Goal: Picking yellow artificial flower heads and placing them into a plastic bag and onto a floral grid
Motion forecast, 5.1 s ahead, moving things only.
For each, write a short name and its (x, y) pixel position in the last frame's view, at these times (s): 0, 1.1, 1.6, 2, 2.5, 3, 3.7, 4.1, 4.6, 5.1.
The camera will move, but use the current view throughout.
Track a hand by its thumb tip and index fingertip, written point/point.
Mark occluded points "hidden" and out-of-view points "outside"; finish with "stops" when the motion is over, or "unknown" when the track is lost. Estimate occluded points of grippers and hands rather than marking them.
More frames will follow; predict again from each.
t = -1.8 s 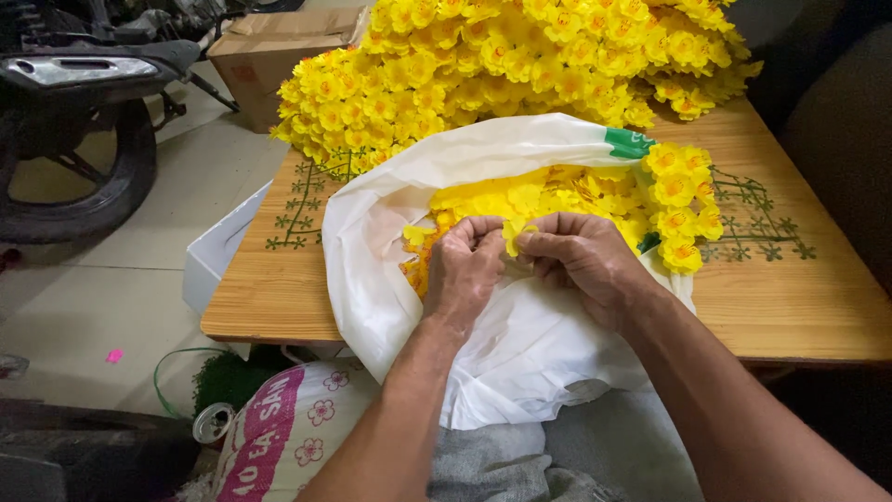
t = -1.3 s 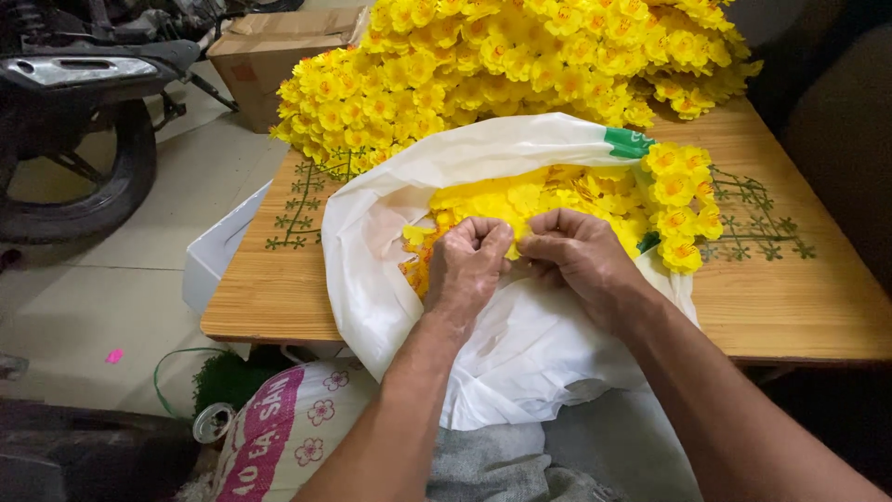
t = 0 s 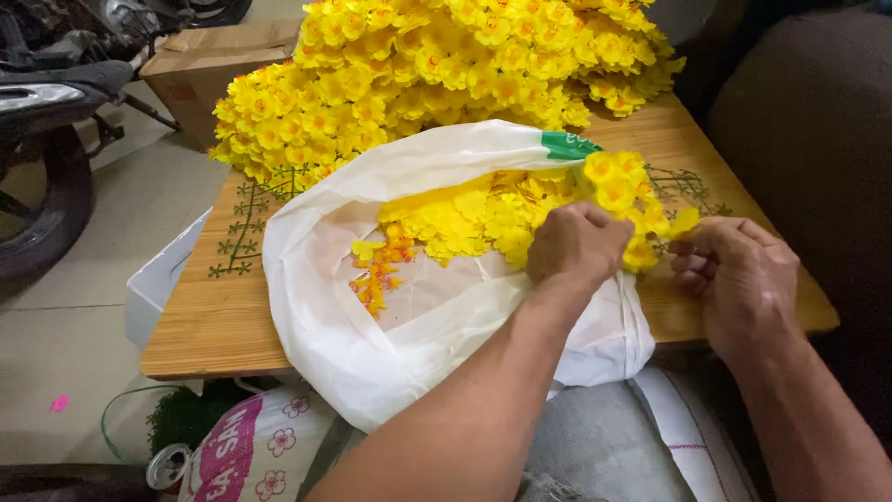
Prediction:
yellow artificial flower sprig: (626, 204) (602, 196) (599, 193) (594, 190) (597, 193) (598, 191) (602, 194) (601, 190) (597, 188) (604, 193)
yellow flower head: (682, 224) (630, 238) (618, 238) (616, 244) (612, 239) (610, 241) (613, 241) (616, 235) (611, 237) (619, 235)
left hand: (618, 232)/(621, 231) (605, 243)/(573, 225) (604, 232)/(572, 221) (600, 234)/(570, 222) (595, 234)/(573, 225) (595, 236)/(568, 224) (593, 236)/(586, 235) (596, 237)/(580, 236) (593, 231)/(566, 223) (602, 234)/(587, 221)
right hand: (695, 237)/(697, 235) (644, 245)/(650, 241) (626, 246)/(639, 249) stops

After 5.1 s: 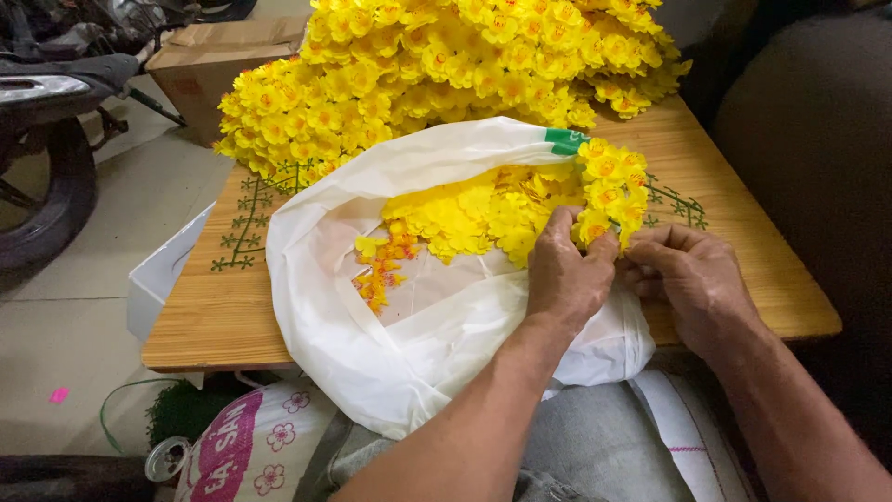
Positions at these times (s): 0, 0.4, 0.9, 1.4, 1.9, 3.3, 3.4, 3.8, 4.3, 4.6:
left hand: (608, 234)/(592, 221) (618, 237)/(606, 248) (612, 245)/(609, 247) (606, 246)/(603, 254) (620, 245)/(622, 241) (620, 244)/(610, 234) (626, 240)/(624, 229) (620, 242)/(623, 241) (613, 254)/(617, 243) (608, 245)/(616, 232)

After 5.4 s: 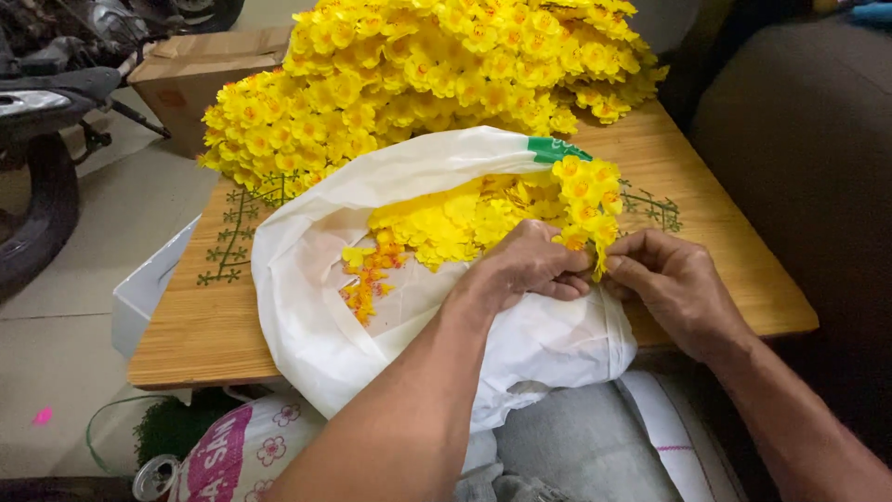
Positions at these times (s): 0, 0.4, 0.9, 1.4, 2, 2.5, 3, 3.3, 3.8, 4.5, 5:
yellow flower head: (599, 264) (603, 263) (601, 261) (606, 245) (602, 256) (604, 246) (601, 251) (599, 245) (601, 248) (597, 263) (594, 262)
left hand: (590, 268)/(586, 261) (601, 265)/(592, 256) (605, 259)/(569, 244) (598, 252)/(592, 257) (591, 258)/(584, 261) (603, 249)/(592, 254) (582, 245)/(565, 222) (578, 247)/(562, 225) (582, 250)/(568, 225) (588, 260)/(575, 239) (595, 260)/(585, 239)

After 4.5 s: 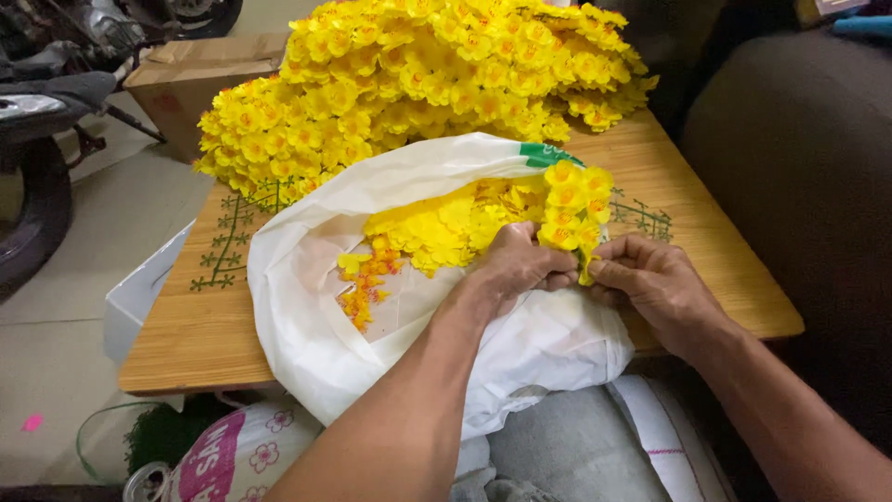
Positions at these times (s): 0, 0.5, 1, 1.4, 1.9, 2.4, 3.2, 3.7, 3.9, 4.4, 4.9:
yellow artificial flower sprig: (576, 209) (573, 211) (571, 211) (569, 212) (569, 213) (571, 215) (567, 218) (582, 208) (588, 208) (641, 215) (632, 211)
left hand: (579, 266)/(566, 245) (585, 266)/(575, 245) (572, 270)/(566, 263) (573, 273)/(547, 247) (571, 264)/(574, 260) (573, 258)/(577, 256) (576, 273)/(577, 265) (576, 251)/(557, 230) (633, 223)/(567, 204) (633, 176)/(608, 174) (492, 279)/(481, 268)
right hand: (589, 266)/(591, 258) (586, 266)/(587, 258) (583, 269)/(584, 264) (587, 261)/(588, 255) (581, 265)/(584, 261) (586, 261)/(591, 258) (582, 271)/(584, 265) (633, 248)/(641, 246) (624, 253)/(602, 257) (585, 241)/(594, 223) (527, 260)/(526, 249)

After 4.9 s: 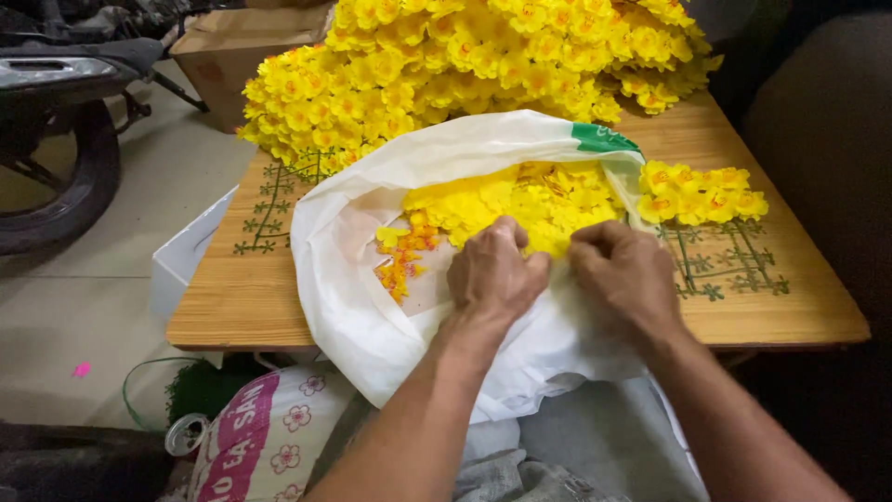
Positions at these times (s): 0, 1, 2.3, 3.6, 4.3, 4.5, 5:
left hand: (538, 258)/(525, 246) (530, 251)/(534, 247) (434, 237)/(417, 218) (323, 229)/(327, 212) (404, 242)/(388, 224) (399, 237)/(362, 200) (428, 243)/(435, 223)
right hand: (574, 241)/(573, 230) (544, 240)/(540, 241) (565, 245)/(552, 238) stops

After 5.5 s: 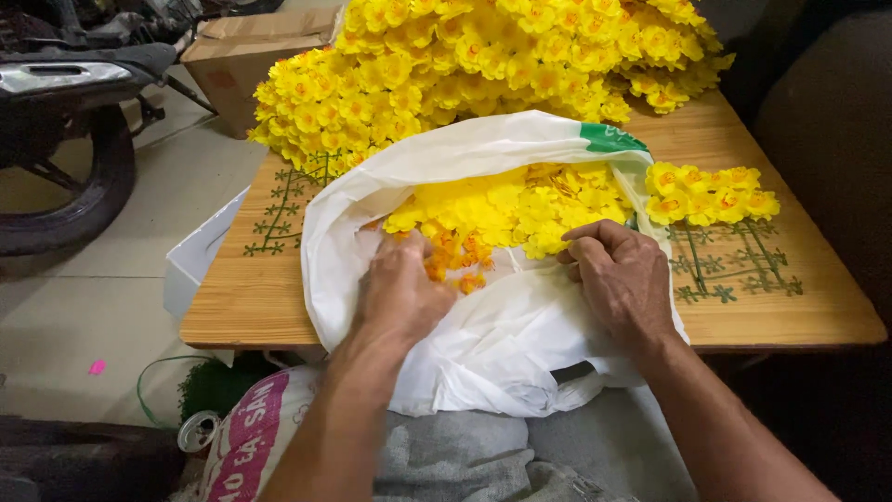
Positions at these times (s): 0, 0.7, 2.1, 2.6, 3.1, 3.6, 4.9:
small yellow flower petal piece: hidden (565, 243) (533, 247) (530, 242) (523, 248) (516, 243) hidden
left hand: (447, 288)/(432, 254) (481, 277)/(490, 284) (483, 241)/(488, 236) (508, 240)/(515, 253) (513, 249)/(521, 245) (512, 251)/(514, 248) (463, 236)/(470, 246)
right hand: (575, 246)/(559, 244) (574, 237)/(570, 234) (537, 245)/(541, 239) (537, 247)/(541, 243) (526, 250)/(526, 245) (520, 246)/(524, 246) (495, 219)/(495, 217)

